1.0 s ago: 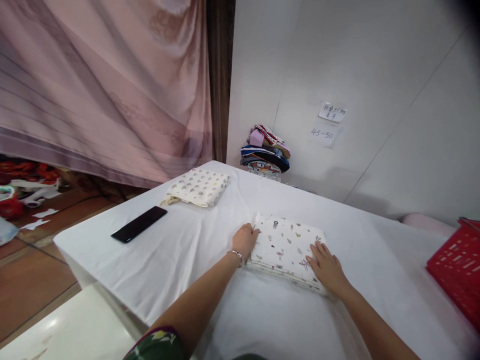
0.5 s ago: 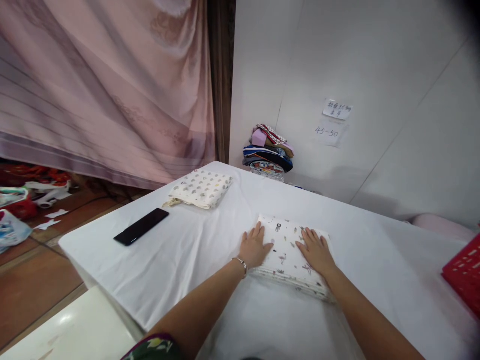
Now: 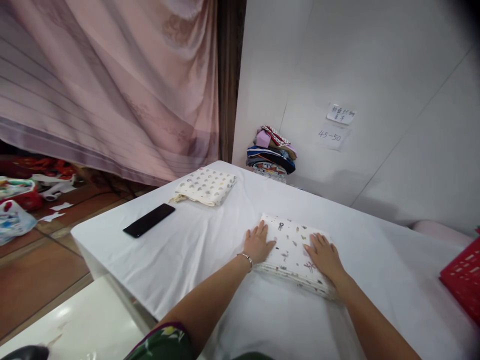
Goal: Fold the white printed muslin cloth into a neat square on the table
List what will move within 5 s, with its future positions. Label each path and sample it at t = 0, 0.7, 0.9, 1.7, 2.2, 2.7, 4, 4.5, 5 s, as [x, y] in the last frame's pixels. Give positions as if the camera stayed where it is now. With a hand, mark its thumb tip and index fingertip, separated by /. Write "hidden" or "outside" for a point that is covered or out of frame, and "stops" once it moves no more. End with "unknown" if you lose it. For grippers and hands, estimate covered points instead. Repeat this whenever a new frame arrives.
folded white muslin cloth with small colorful prints: [294, 253] [309, 261] [308, 266] [314, 262] [313, 261] [315, 262] [315, 263] [311, 258] [310, 254]
left hand: [274, 242]/[269, 227] [279, 271]/[273, 250] [271, 266]/[269, 250] [264, 233]/[270, 232] [264, 233]/[270, 231] [262, 233]/[270, 226] [272, 235]/[265, 232] [269, 232]/[268, 228] [291, 265]/[297, 256]
right hand: [308, 246]/[312, 237] [345, 259]/[351, 250] [345, 260]/[346, 248] [290, 306]/[281, 279] [292, 307]/[281, 279] [292, 307]/[281, 281] [288, 305]/[280, 282] [286, 306]/[278, 281] [288, 314]/[282, 284]

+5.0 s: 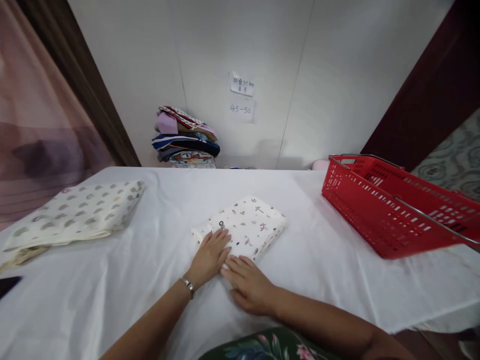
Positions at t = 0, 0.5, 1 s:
left hand: [228, 249]/[232, 237] [248, 271]/[253, 253] [247, 270]/[253, 252]
right hand: [231, 295]/[221, 274] [290, 213]/[286, 213] [281, 214]/[284, 220]

